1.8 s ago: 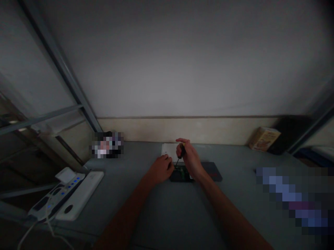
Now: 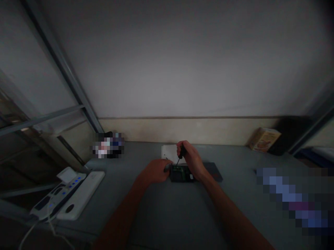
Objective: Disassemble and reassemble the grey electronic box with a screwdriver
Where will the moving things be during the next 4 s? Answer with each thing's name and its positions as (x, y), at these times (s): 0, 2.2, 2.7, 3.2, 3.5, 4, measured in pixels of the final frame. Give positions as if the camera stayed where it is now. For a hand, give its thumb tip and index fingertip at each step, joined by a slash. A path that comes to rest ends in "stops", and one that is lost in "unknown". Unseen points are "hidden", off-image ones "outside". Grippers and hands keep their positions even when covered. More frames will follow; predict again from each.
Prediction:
black and yellow screwdriver: (181, 153) hidden hidden (190, 159) (193, 153) (190, 155)
left hand: (169, 171)/(174, 167) (174, 167)/(175, 169) stops

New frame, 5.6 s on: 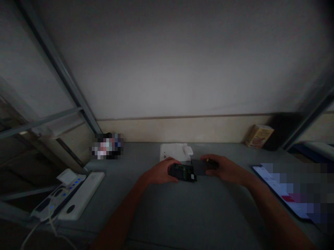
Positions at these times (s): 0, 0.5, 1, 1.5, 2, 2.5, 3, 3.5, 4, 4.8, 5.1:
black and yellow screwdriver: (211, 163) (199, 169) (192, 169) (204, 154) (208, 148) (190, 152) (184, 155) stops
grey electronic box body with circuit board: (183, 172) (178, 170) (176, 169) (181, 170) stops
grey box cover: (202, 167) (192, 171) (185, 170) (188, 170) (184, 168) stops
left hand: (178, 184)/(182, 166) (180, 182)/(183, 164) (179, 184)/(180, 159) (182, 181)/(183, 165) (177, 162)/(176, 174) (162, 151)/(165, 154) (163, 158)/(166, 155) (164, 157)/(166, 156) stops
right hand: (207, 171)/(200, 160) (198, 182)/(191, 170) (190, 181)/(184, 169) (198, 155)/(195, 148) (211, 145)/(211, 139) (195, 153)/(195, 149) (189, 156)/(188, 151) (186, 159)/(185, 153) (188, 158)/(187, 152) stops

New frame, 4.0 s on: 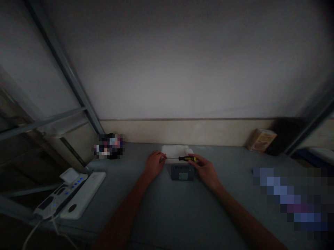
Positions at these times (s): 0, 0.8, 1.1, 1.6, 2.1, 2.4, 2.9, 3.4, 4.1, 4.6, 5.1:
black and yellow screwdriver: (184, 158) (185, 159) (185, 159) (185, 158) (186, 157) (186, 157) (187, 157) (187, 157) (189, 157) (192, 156) (204, 152)
left hand: (165, 158)/(167, 158) (167, 159)/(167, 159) (167, 160)/(168, 159) (166, 160)/(167, 159) (167, 159)/(168, 157) (168, 159)/(168, 158) (168, 159)/(168, 158) (169, 159)/(169, 159) (171, 160)/(170, 159) (173, 161)/(173, 161) (172, 157)/(177, 157)
right hand: (189, 161)/(188, 155) (190, 160)/(190, 155) (190, 160)/(190, 155) (192, 159)/(191, 154) (192, 158)/(191, 154) (192, 158)/(191, 154) (193, 158)/(192, 154) (193, 158)/(192, 154) (196, 155)/(194, 153) (199, 154)/(196, 152) (213, 148)/(209, 147)

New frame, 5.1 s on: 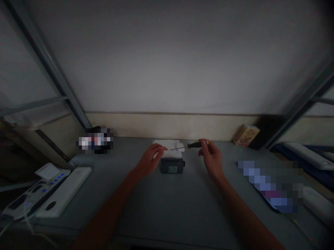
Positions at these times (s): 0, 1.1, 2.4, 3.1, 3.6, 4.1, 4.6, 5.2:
black and yellow screwdriver: (194, 145) (204, 148) (199, 150) (187, 146) (188, 146) (199, 144) (179, 143) (176, 150)
left hand: (163, 151)/(168, 151) (174, 166)/(178, 160) (175, 166)/(180, 162) (175, 166)/(180, 162) (176, 166)/(180, 163) (175, 167)/(180, 163) (176, 167)/(182, 162) (153, 145)/(157, 145)
right hand: (202, 141)/(199, 141) (216, 138)/(211, 140) (206, 141)/(203, 141) (185, 142)/(189, 136) (195, 136)/(190, 136) (205, 131)/(202, 136) (183, 145)/(184, 141) (178, 148)/(178, 145)

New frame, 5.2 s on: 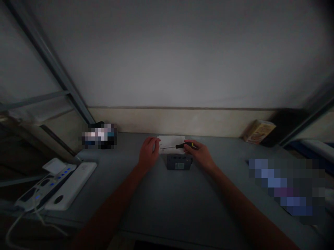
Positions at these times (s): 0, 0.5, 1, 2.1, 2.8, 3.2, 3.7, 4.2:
black and yellow screwdriver: (181, 146) (182, 145) (184, 144) (185, 143) (188, 141) (191, 139) (195, 140) (190, 144)
left hand: (158, 141)/(161, 141) (163, 149)/(164, 147) (164, 148)/(164, 148) (165, 147)/(165, 147) (168, 148)/(169, 150) (168, 147)/(170, 144) (169, 158)/(173, 156) (171, 160)/(173, 155)
right hand: (184, 145)/(184, 141) (186, 143)/(186, 140) (188, 141)/(187, 140) (191, 140)/(189, 138) (194, 138)/(193, 135) (197, 136)/(195, 133) (203, 133)/(200, 131) (195, 138)/(194, 135)

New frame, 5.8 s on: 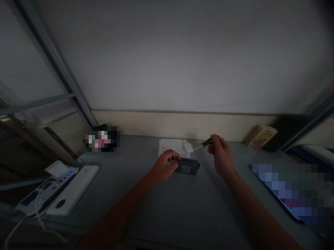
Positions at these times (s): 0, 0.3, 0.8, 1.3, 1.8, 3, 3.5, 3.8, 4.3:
black and yellow screwdriver: (207, 143) (209, 142) (209, 143) (203, 143) (203, 144) (191, 142) (182, 148) stops
grey electronic box body with circuit board: (186, 167) (188, 166) (188, 166) (182, 165) (182, 164) (180, 158) stops
grey box cover: (187, 165) (189, 164) (188, 164) (182, 164) (182, 164) (180, 158) stops
left hand: (176, 162)/(181, 160) (181, 165)/(180, 163) (181, 167)/(179, 164) (176, 158)/(174, 157) (179, 179)/(180, 158) (174, 154)/(174, 161) (162, 150)/(163, 150) (162, 150)/(163, 149) (164, 149)/(163, 147)
right hand: (213, 135)/(211, 140) (215, 136)/(212, 141) (214, 136)/(210, 139) (210, 137)/(204, 139) (209, 136)/(205, 139) (197, 142)/(195, 139) (187, 149)/(185, 145) (186, 150)/(184, 146) (189, 147)/(187, 144)

